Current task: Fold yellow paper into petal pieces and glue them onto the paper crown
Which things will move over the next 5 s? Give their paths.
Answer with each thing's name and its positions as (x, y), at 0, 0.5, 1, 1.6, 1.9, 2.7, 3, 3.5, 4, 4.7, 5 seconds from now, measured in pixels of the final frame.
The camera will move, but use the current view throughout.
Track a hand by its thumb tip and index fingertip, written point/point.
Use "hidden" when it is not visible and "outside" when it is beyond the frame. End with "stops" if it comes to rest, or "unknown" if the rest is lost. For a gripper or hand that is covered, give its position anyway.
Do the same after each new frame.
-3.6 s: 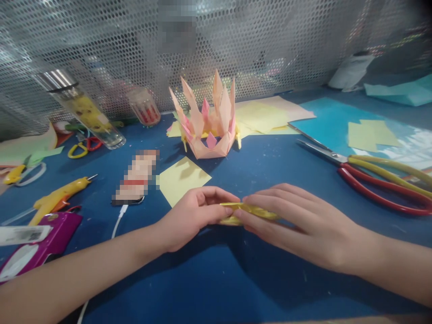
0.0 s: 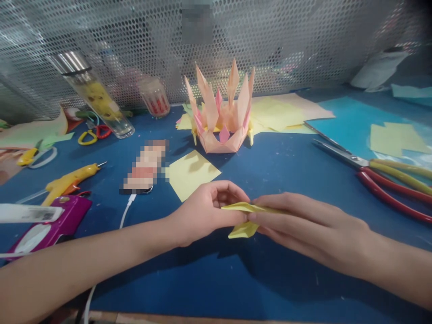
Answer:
folded yellow paper piece: (247, 219) (253, 217) (250, 211) (252, 217) (253, 211) (251, 214) (254, 216) (252, 217) (248, 215) (258, 215) (259, 203)
left hand: (255, 218)/(246, 205) (256, 222)/(253, 203) (253, 217)/(251, 204) (257, 218)/(258, 200) (254, 214)/(254, 197) (254, 213)/(249, 202) (262, 227)/(250, 200) (258, 226)/(253, 197) (254, 219)/(254, 196) (258, 221)/(254, 197) (258, 210)/(255, 201)
right hand: (273, 225)/(251, 220) (270, 225)/(257, 218) (271, 223)/(253, 218) (267, 223)/(257, 221) (265, 216)/(255, 213) (264, 215)/(255, 214) (265, 218)/(254, 216) (266, 224)/(256, 220) (266, 222)/(254, 220) (264, 226)/(266, 212) (271, 210)/(271, 201)

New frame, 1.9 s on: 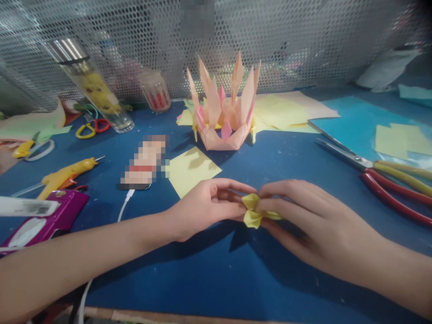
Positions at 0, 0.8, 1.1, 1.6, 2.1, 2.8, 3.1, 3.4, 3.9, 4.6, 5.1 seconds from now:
folded yellow paper piece: (254, 211) (253, 213) (255, 215) (253, 217) (249, 214) (260, 215) (261, 202) (255, 200) (256, 200) (256, 206) (252, 206)
left hand: (255, 213)/(256, 196) (256, 213)/(251, 200) (264, 227)/(251, 199) (259, 225)/(254, 196) (255, 218)/(256, 195) (260, 220)/(255, 196) (260, 210)/(257, 200) (259, 203)/(251, 205) (263, 209)/(260, 197) (269, 227)/(257, 194) (270, 225)/(254, 197)
right hand: (267, 215)/(256, 212) (265, 215)/(256, 213) (267, 218)/(255, 216) (268, 224)/(258, 220) (268, 222)/(256, 219) (266, 226)/(269, 212) (273, 209)/(275, 201) (277, 202)/(263, 203) (270, 192)/(269, 165) (264, 198)/(261, 177) (260, 209)/(252, 176)

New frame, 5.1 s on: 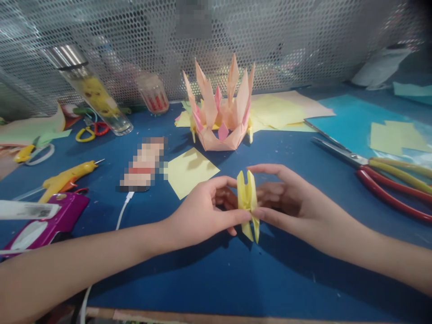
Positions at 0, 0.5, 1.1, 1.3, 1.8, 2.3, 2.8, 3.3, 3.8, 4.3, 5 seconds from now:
folded yellow paper piece: (248, 205) (251, 206) (253, 209) (254, 211) (256, 209) (255, 209) (258, 209) (262, 217) (260, 211) (263, 215) (264, 222)
left hand: (265, 223)/(250, 196) (264, 214)/(255, 192) (262, 221)/(251, 194) (263, 224)/(250, 195) (266, 216)/(251, 222) (262, 214)/(257, 227) (263, 213)/(264, 224) (269, 220)/(277, 221) (268, 224)/(268, 238) (274, 231)/(267, 250) (271, 223)/(257, 216)
right hand: (255, 208)/(248, 175) (256, 208)/(248, 175) (255, 210)/(249, 179) (255, 211)/(253, 183) (256, 213)/(257, 187) (256, 205)/(249, 179) (260, 217)/(239, 177) (262, 222)/(237, 175) (264, 215)/(238, 177) (269, 214)/(255, 165) (268, 217)/(253, 175)

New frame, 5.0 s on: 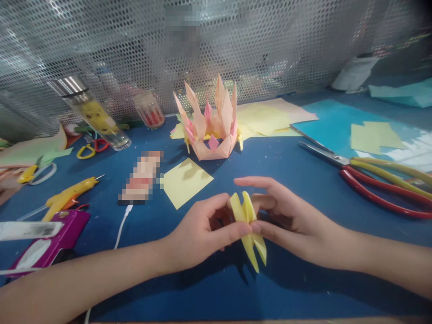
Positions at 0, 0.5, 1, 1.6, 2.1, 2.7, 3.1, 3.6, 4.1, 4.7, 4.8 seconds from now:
folded yellow paper piece: (248, 227) (248, 231) (250, 220) (246, 215) (251, 222) (253, 229) (255, 235) (248, 220) (239, 218) (242, 223) (244, 222)
left hand: (254, 227)/(245, 221) (254, 232)/(247, 210) (243, 227)/(251, 218) (244, 229)/(235, 209) (254, 239)/(246, 222) (254, 244)/(249, 219) (255, 249)/(256, 224) (249, 218)/(250, 201) (238, 207)/(240, 187) (241, 210)/(241, 185) (240, 214)/(242, 186)
right hand: (252, 222)/(236, 185) (256, 223)/(258, 222) (264, 213)/(256, 210) (266, 221)/(251, 228) (266, 222)/(254, 228) (283, 238)/(255, 237) (285, 245)/(254, 240) (263, 224)/(247, 214) (256, 229)/(237, 216) (256, 223)/(261, 209) (256, 214)/(256, 204)

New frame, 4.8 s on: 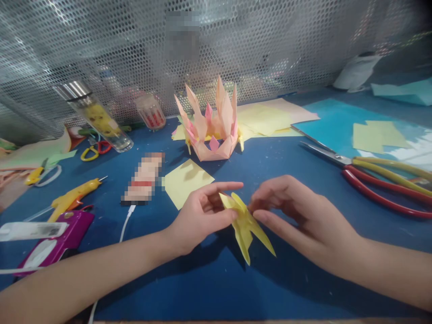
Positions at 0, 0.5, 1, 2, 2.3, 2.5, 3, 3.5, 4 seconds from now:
folded yellow paper piece: (244, 222) (242, 223) (240, 230) (241, 239) (239, 234) (240, 235) (246, 221) (253, 226) (253, 232)
left hand: (241, 214)/(243, 187) (238, 221)/(245, 193) (240, 227)/(245, 197) (234, 232)/(248, 201) (235, 220)/(243, 196) (237, 227)/(245, 196) (237, 206)/(244, 186) (254, 224)/(246, 217) (252, 230)/(244, 219)
right hand: (257, 214)/(256, 204) (246, 213)/(247, 222) (242, 217)/(252, 232) (246, 226)/(268, 242) (245, 220)/(263, 237) (247, 222)/(266, 238) (250, 206)/(262, 225) (250, 211)/(260, 228) (249, 230)/(256, 223)

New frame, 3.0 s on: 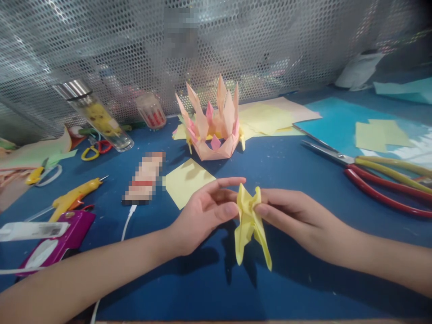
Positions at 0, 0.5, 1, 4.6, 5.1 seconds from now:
folded yellow paper piece: (250, 221) (257, 226) (256, 232) (226, 203) (234, 212)
left hand: (241, 205)/(247, 185) (258, 224)/(249, 217) (256, 230)/(248, 219) (228, 206)/(222, 190) (246, 219)/(238, 216)
right hand: (253, 205)/(265, 224) (254, 210)/(264, 228) (253, 230)/(259, 223) unknown

